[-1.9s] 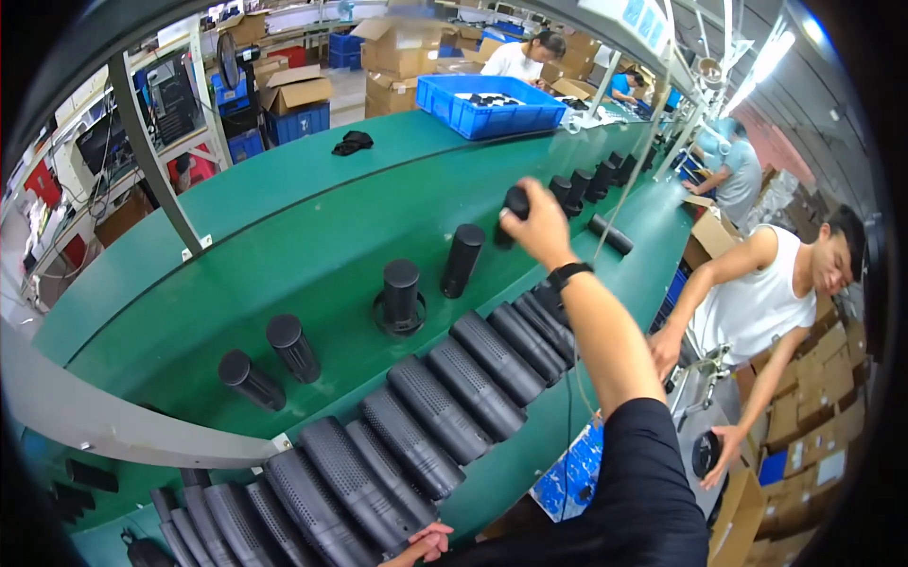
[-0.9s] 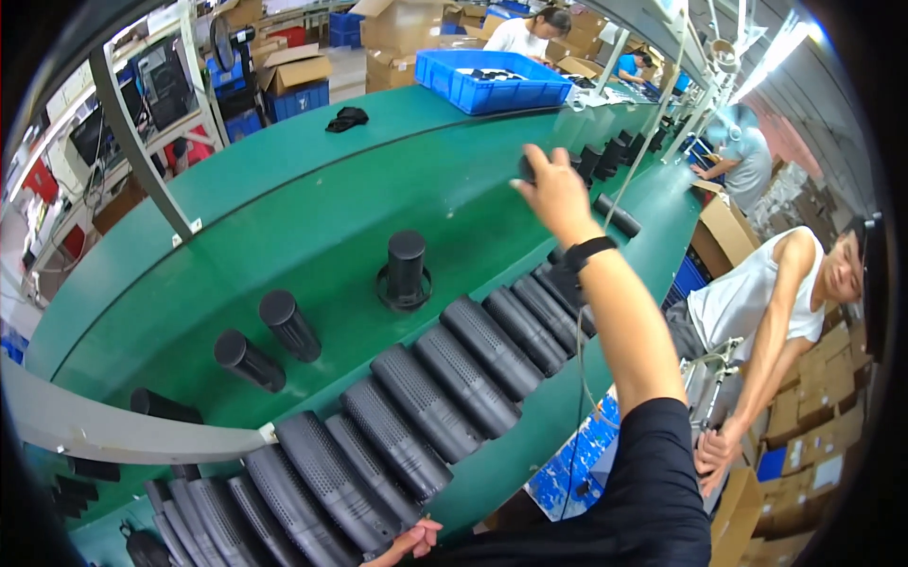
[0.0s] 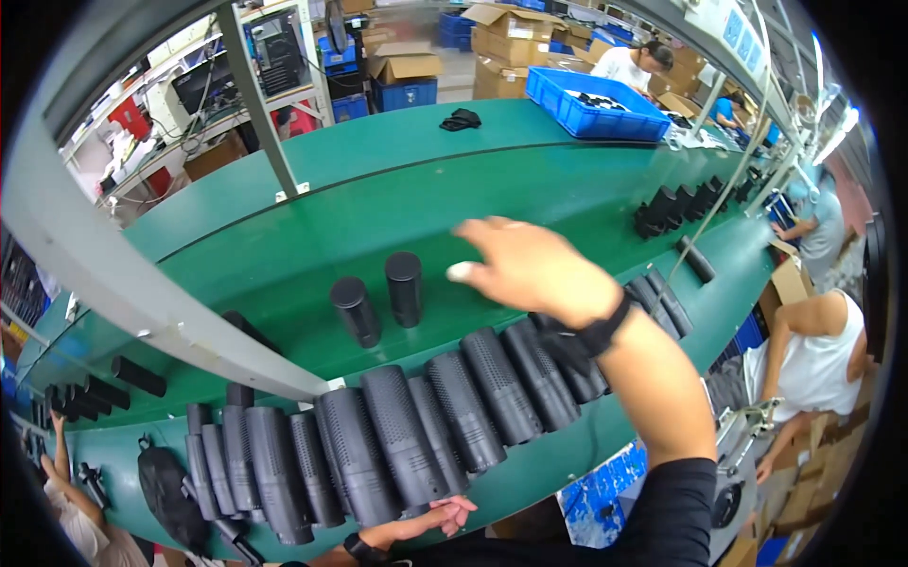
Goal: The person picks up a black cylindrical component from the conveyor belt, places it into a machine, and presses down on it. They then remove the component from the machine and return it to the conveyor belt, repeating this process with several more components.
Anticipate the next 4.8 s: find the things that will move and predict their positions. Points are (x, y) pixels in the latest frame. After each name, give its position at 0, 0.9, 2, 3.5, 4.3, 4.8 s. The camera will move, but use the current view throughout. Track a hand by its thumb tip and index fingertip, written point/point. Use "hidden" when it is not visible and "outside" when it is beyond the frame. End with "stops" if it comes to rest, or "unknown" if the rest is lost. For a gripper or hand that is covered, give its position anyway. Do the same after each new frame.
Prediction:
black perforated cylinder: (404, 288) (599, 542) (759, 517) (744, 497) stops
left hand: (457, 508)/(476, 509) (477, 513)/(495, 504) (565, 559)/(576, 552) (565, 553)/(573, 550) (669, 486)/(671, 482) (714, 410)/(714, 396)
right hand: (474, 273)/(472, 233) (591, 548)/(607, 514) (761, 522)/(764, 512) (730, 503)/(748, 495) stops

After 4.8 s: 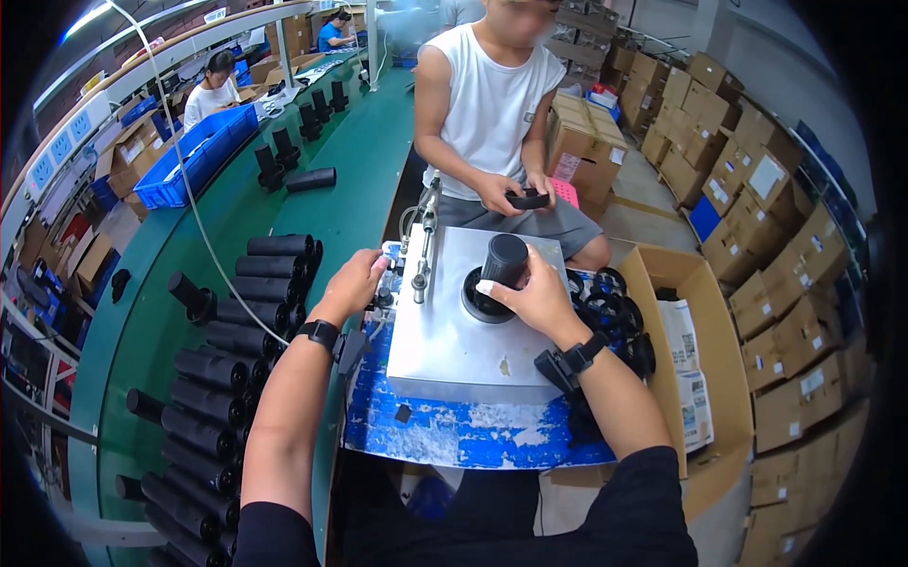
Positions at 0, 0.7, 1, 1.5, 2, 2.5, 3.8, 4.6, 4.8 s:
black perforated cylinder: (499, 272) (688, 107) (336, 458) (156, 402) (107, 370) (166, 439) (207, 315) (195, 295) (195, 295)
black perforated cylinder: (145, 407) (145, 407) (145, 407) (145, 407) (145, 407) (145, 407) (145, 407) (93, 350) (166, 353)
left hand: (385, 259)/(381, 249) (330, 495)/(325, 479) (313, 557)/(311, 545) (304, 561)/(303, 548) (316, 559)/(319, 544) (313, 560)/(317, 543) (311, 563)/(313, 547) (298, 565)/(299, 552) (302, 561)/(304, 550)
right hand: (485, 289)/(510, 254) (770, 101)/(717, 63) (331, 492)/(300, 503) (152, 446)/(97, 430) (118, 407)/(87, 413) (176, 481)/(164, 514) (184, 318)/(179, 294) (104, 305)/(111, 241) (196, 334)/(210, 259)

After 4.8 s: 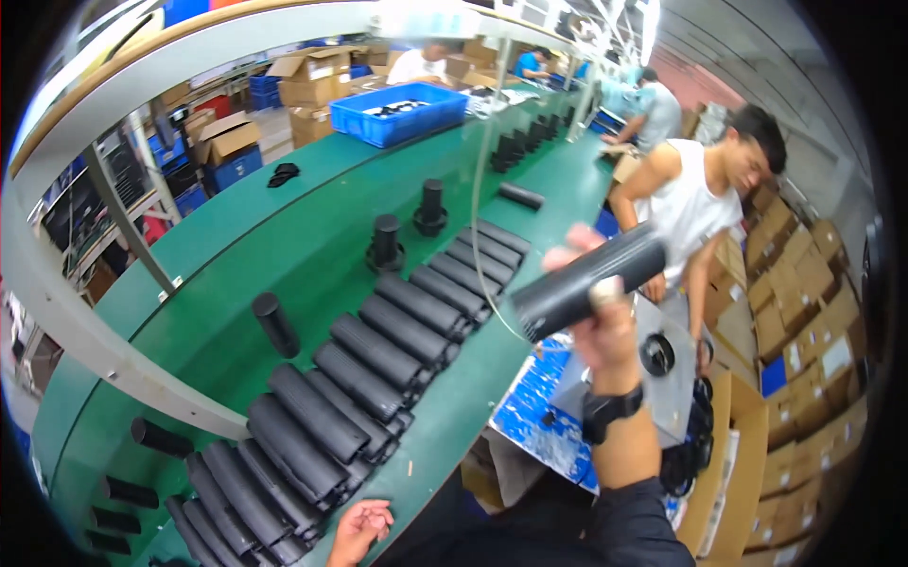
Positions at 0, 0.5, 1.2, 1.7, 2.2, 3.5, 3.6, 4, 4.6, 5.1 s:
black perforated cylinder: (589, 281) (716, 350) (708, 345) hidden hidden (699, 373) (702, 379) (689, 360) (688, 337) (665, 341)
left hand: (383, 513)/(391, 503) (546, 431)/(551, 424) (652, 375)/(657, 369) (650, 372)/(649, 357) (644, 371)/(647, 365) (646, 374)/(650, 367) (648, 374)/(652, 367) (659, 406)/(661, 377) (612, 344)/(608, 314) (568, 299)/(568, 284)
right hand: (592, 280)/(579, 230) (716, 342)/(706, 339) (700, 355)/(714, 329) (677, 367)/(667, 350) (672, 380)/(663, 372) (671, 359)/(659, 354) (672, 365)/(657, 357) (696, 347)/(724, 309) (690, 340)/(698, 329) (659, 348)/(676, 331)

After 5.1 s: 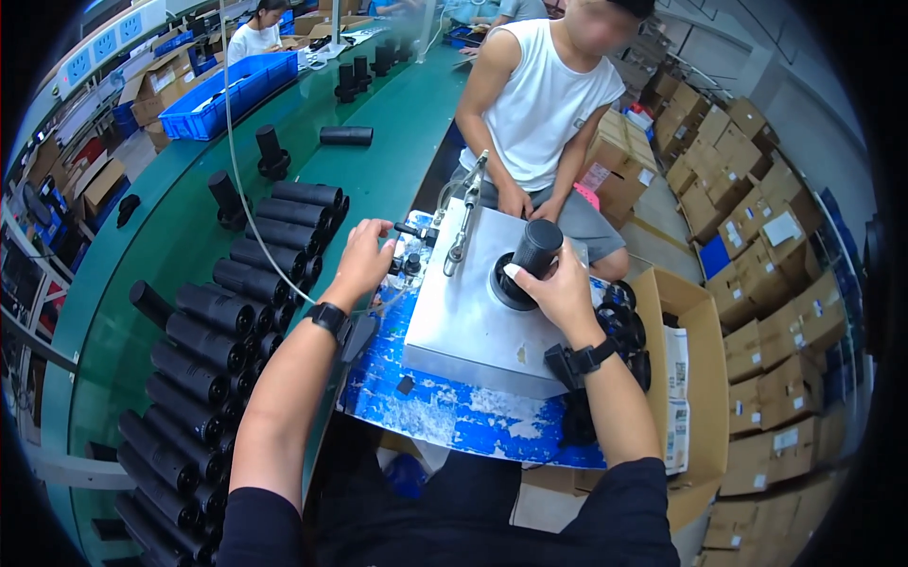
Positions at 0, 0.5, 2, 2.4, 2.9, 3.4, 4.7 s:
black perforated cylinder: (532, 258) (533, 265) (234, 221) (220, 205) stops
black perforated cylinder: (152, 305) (152, 305) (152, 305) (152, 305) (117, 225) (437, 470) (416, 466)
left hand: (391, 241)/(388, 223) (408, 231)/(404, 220) (333, 466)/(339, 450) (337, 463)/(341, 446) (321, 460)/(325, 446) (389, 484)/(409, 475) (387, 477)/(393, 464)
right hand: (519, 272)/(541, 244) (518, 285)/(538, 248) (188, 235)/(199, 204) (158, 274)/(148, 246) (182, 187)/(217, 92) (415, 490)/(416, 478) (413, 474)/(410, 461)

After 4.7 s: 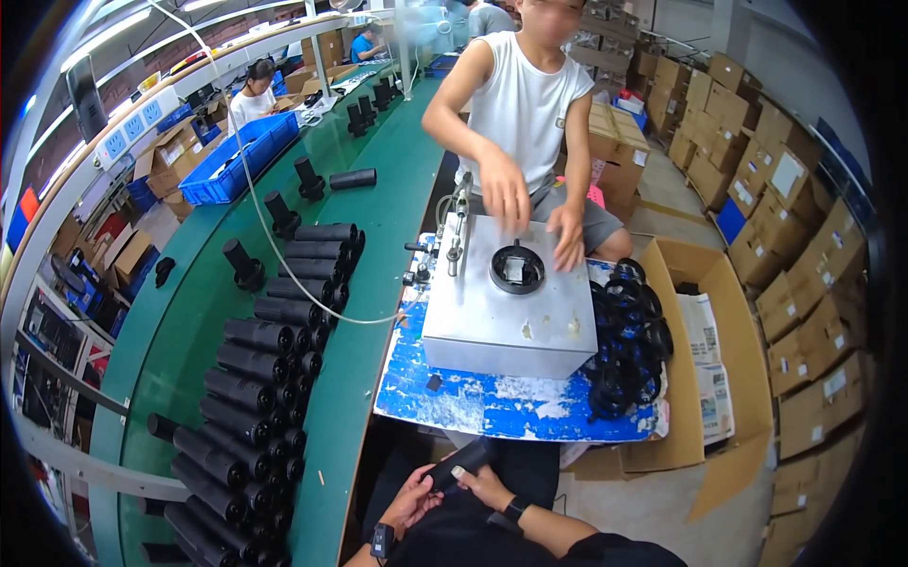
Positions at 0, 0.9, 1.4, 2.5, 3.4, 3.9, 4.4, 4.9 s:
black perforated cylinder: (457, 466) (536, 240) (529, 249) (521, 252) (524, 261) (526, 248) (195, 272) (232, 296)
left hand: (429, 478)/(435, 467) (420, 474)/(434, 468) (424, 473)/(437, 467) (420, 475)/(432, 468) (418, 244)/(415, 243) (352, 327)/(360, 314) (360, 445)/(369, 429) (377, 435)/(386, 420)
right hand: (453, 472)/(450, 462) (522, 237)/(540, 225) (508, 250)/(538, 227) (507, 264)/(536, 239) (509, 265)/(528, 235) (512, 244)/(527, 222) (171, 276)/(174, 228) (184, 338)/(184, 304)

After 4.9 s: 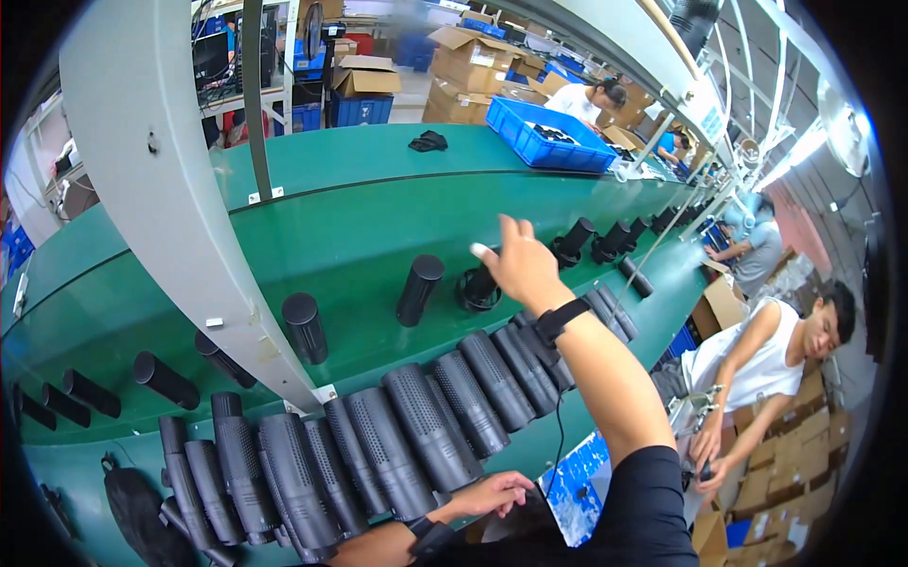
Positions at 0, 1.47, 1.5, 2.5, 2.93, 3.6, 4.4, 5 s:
black perforated cylinder: (417, 289) (535, 553) (531, 556) (528, 555) (530, 555) (542, 560) (746, 493) (722, 476)
right hand: (473, 257)/(500, 227) (522, 563)/(535, 549) (520, 563)/(533, 549) (512, 558)/(524, 544) (514, 558)/(525, 545) (524, 563)/(534, 549) (742, 483)/(748, 480) (711, 468)/(721, 465)

